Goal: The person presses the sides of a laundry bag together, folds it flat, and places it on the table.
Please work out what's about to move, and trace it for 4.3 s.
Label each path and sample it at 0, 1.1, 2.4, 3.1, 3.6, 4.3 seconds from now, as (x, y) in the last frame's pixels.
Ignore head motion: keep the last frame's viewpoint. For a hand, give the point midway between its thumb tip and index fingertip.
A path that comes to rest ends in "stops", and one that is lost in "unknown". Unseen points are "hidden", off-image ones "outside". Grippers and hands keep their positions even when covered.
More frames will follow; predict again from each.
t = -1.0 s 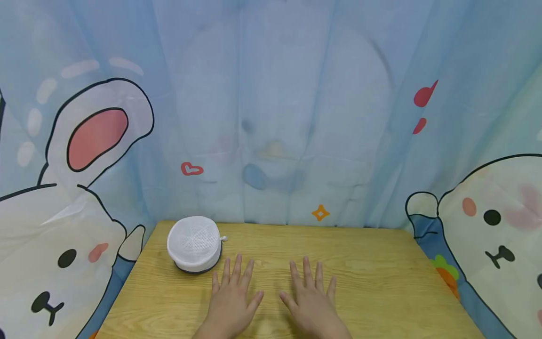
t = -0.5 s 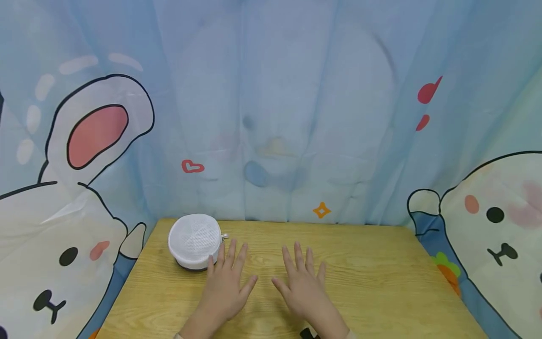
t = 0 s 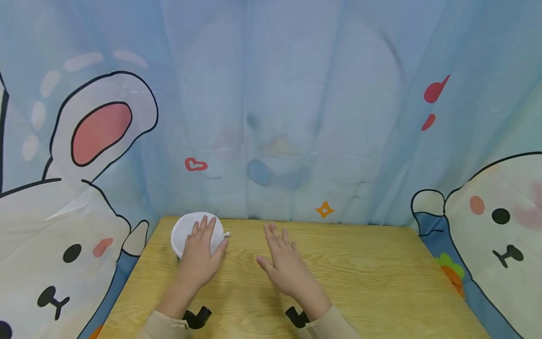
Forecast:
left hand: (239, 227) (197, 212) (204, 226) (205, 226) (201, 228) (202, 235)
right hand: (275, 238) (240, 220) (232, 228) (232, 228) (237, 228) (235, 237)

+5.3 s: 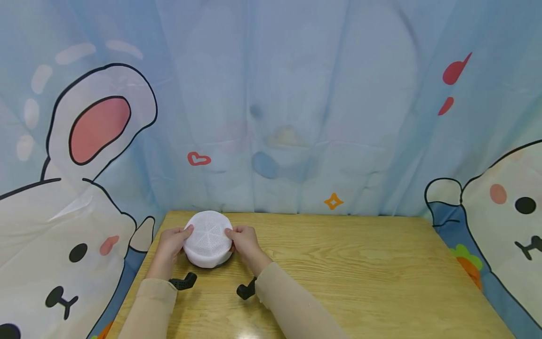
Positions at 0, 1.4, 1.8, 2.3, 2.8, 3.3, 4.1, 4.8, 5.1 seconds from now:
left hand: (210, 230) (216, 234) (216, 233) (214, 242) (218, 241) (218, 241) (210, 241) (212, 222) (220, 226)
right hand: (241, 230) (236, 235) (236, 236) (236, 243) (234, 243) (234, 243) (244, 241) (235, 224) (226, 229)

